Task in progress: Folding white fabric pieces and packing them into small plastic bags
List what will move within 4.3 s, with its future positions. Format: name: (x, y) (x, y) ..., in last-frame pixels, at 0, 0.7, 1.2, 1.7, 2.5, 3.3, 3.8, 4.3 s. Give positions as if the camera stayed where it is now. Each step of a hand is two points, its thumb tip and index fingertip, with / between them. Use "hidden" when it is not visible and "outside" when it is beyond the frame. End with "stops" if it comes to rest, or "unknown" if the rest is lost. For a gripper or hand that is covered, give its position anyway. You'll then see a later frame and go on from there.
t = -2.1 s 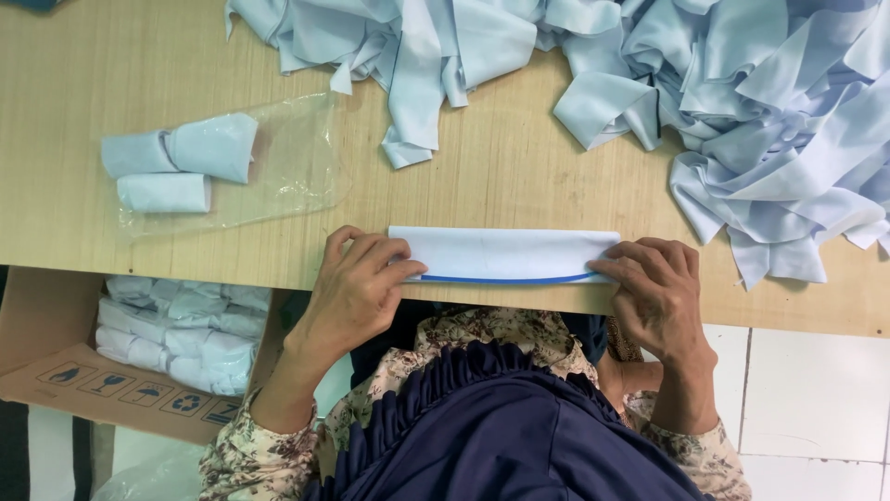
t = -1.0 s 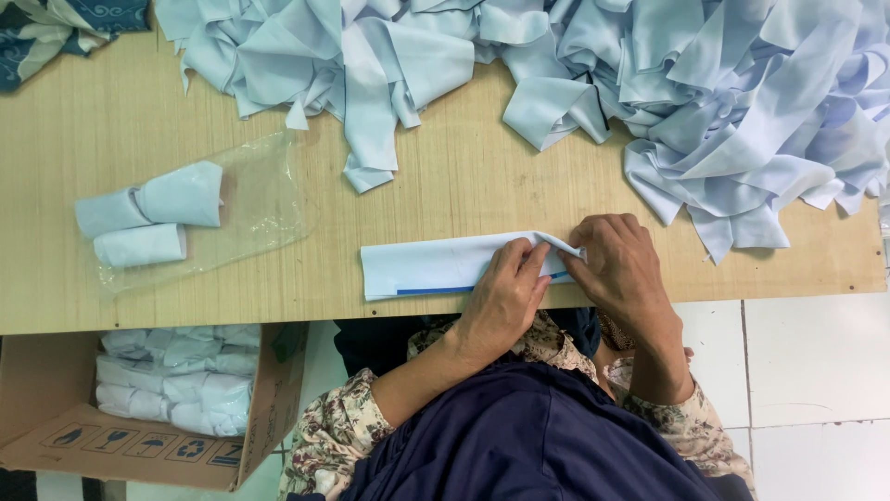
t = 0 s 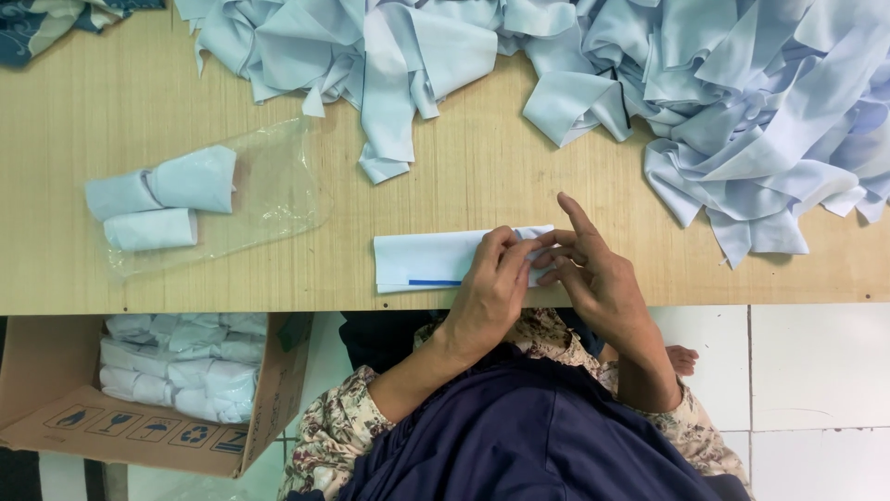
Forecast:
white fabric piece with blue stripe: (464, 259) (463, 260) (511, 253) (511, 255) (518, 254) (515, 263) (519, 259) (517, 256)
left hand: (525, 258)/(536, 242) (524, 245)/(527, 228) (515, 235)/(516, 211) (502, 241)/(508, 220) (509, 282)/(516, 268) (503, 248)/(509, 227) (504, 255)/(513, 234) (503, 265)/(509, 225)
right hand: (562, 261)/(563, 197) (540, 263)/(549, 235) (540, 283)/(523, 254) (508, 272)/(530, 225) (547, 265)/(532, 226) (529, 247)/(537, 221) (542, 249)/(528, 240) (526, 248)/(524, 221)

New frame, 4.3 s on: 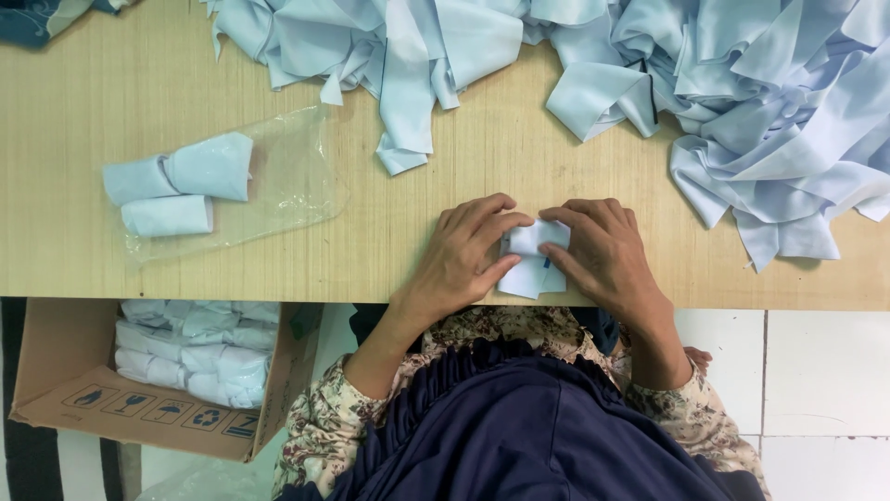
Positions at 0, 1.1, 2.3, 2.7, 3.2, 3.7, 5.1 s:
white fabric piece with blue stripe: (535, 252) (530, 241) (531, 268) (530, 271) (531, 273) (530, 276) (472, 260)
small clear plastic bag of fabric rolls: (214, 185) (214, 185) (214, 185) (214, 185) (214, 185) (214, 185) (304, 247)
left hand: (520, 261)/(528, 220) (541, 281)/(535, 279) (518, 317)/(533, 298) (510, 306)/(527, 279) (511, 309)/(527, 284) (507, 314)/(522, 286) (415, 290)/(408, 293)
right hand: (544, 245)/(544, 217) (533, 242)/(539, 214) (561, 280)/(537, 284) (545, 300)/(534, 277) (532, 317)/(537, 276) (544, 284)/(543, 245) (482, 265)/(483, 240)

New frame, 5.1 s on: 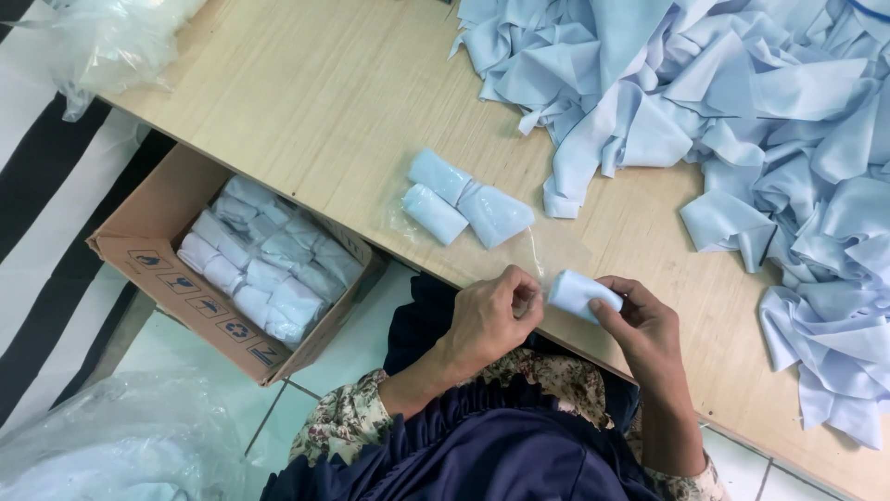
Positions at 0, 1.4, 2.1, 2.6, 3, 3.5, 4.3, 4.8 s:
white fabric piece with blue stripe: (583, 296) (476, 268) (443, 255) (455, 249) (467, 252) (472, 252) (492, 253) (556, 270)
small clear plastic bag of fabric rolls: (480, 217) (456, 236) (450, 236) (464, 240) (477, 238) (482, 228) (505, 236) (682, 241)
left hand: (539, 295)/(531, 294) (545, 313)/(544, 311) (541, 318)/(544, 315) (481, 264)/(479, 225) (505, 275)/(508, 229) (506, 272)/(504, 224) (521, 236)/(519, 210) (658, 241)/(654, 222)
right hand: (593, 304)/(599, 285) (509, 294)/(516, 283) (482, 315)/(475, 296) (507, 310)/(505, 312) (514, 282)/(500, 263) (516, 261)/(515, 235) (637, 275)/(639, 252) (675, 263)/(693, 237)

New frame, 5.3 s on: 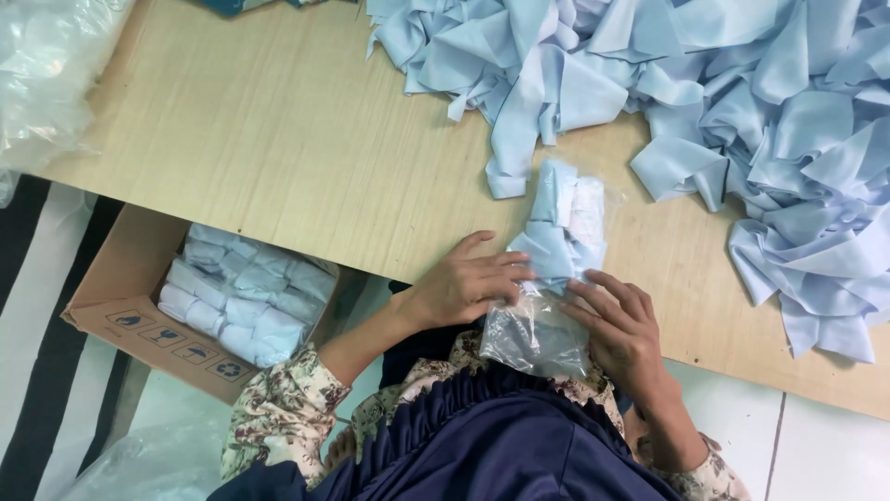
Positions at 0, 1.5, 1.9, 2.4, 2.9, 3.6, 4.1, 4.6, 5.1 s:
white fabric piece with blue stripe: (587, 255) (577, 285) (571, 282) (567, 296) (540, 313) (347, 342) (233, 332) hidden hidden
small clear plastic bag of fabric rolls: (553, 262) (554, 256) (549, 257) (581, 255) (534, 270) (329, 309) (214, 315) (228, 307) (224, 304)
left hand: (515, 300)/(511, 302) (514, 257)/(510, 219) (509, 255)/(507, 217) (545, 309)/(561, 308) (518, 297)/(521, 267) (326, 330)/(300, 291) (210, 326)/(172, 328) (237, 302)/(198, 296) (228, 301)/(187, 296)
right hand: (587, 308)/(559, 309) (582, 286)/(598, 261) (537, 302)/(532, 270) (611, 290)/(608, 261) (595, 302)/(581, 277) (387, 323)/(364, 305) (265, 304)/(239, 303) (273, 290)/(259, 286) (277, 326)/(253, 321)

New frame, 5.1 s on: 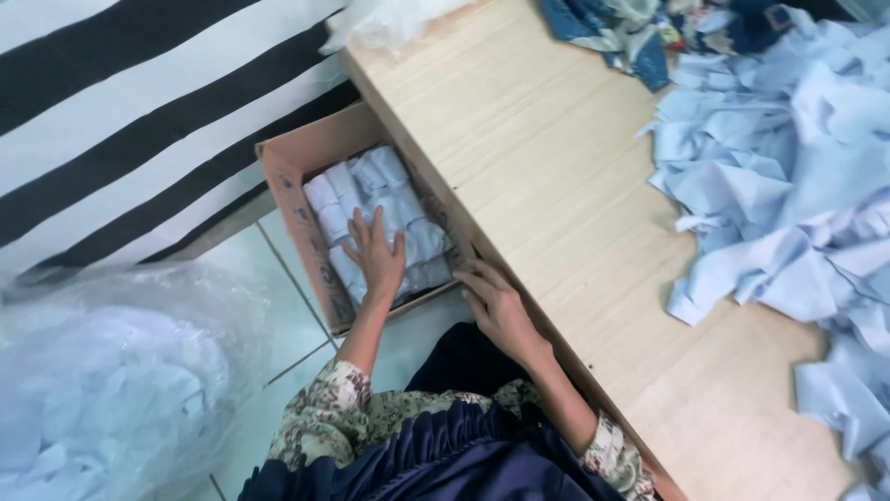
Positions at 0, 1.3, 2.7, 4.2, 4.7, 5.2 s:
left hand: (400, 234)/(379, 208) (857, 315)/outside outside (763, 303)/(774, 291) (737, 342)/(719, 339) (809, 324)/(834, 315)
right hand: (465, 291)/(450, 273) outside (851, 318)/(854, 305) outside (872, 473)/(847, 480) (870, 445)/(874, 438)

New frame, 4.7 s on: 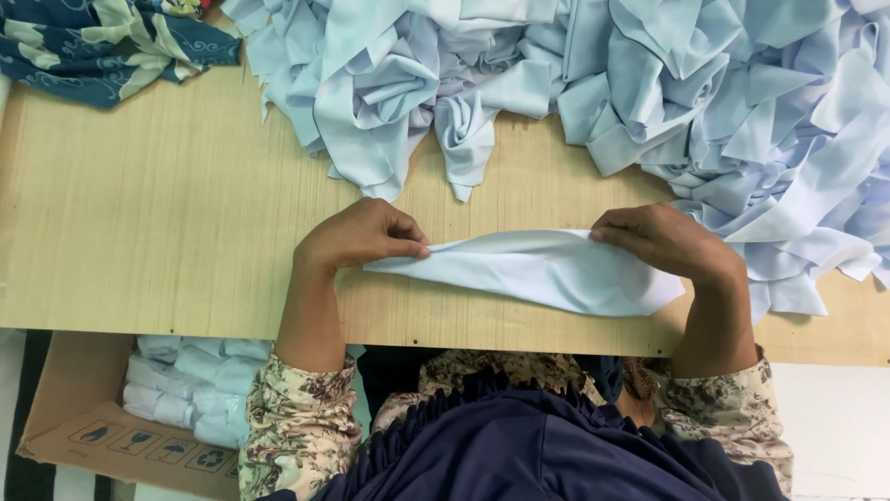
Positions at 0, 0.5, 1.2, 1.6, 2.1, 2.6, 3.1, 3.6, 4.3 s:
wide curved white fabric panel: (528, 267) (507, 238) (514, 241) (495, 256) (504, 263) (501, 284) (510, 281) (508, 272) (508, 272)
long white fabric strips: hidden hidden hidden hidden hidden hidden (785, 212) (775, 215) (618, 262)
left hand: (426, 254)/(421, 259) (438, 198)/(440, 178) (452, 281)/(447, 273) (387, 328)/(393, 313) (452, 322)/(434, 264) (439, 345)/(426, 292) (428, 322)/(422, 275) (549, 327)/(559, 296) (502, 287)/(509, 240)
right hand: (597, 234)/(599, 247) (575, 220)/(572, 212) (547, 321)/(551, 315) (565, 284)/(551, 278) (532, 280)/(522, 234) (580, 303)/(580, 257) (640, 277)/(640, 249) (697, 265)/(700, 261) (654, 268)/(662, 244)

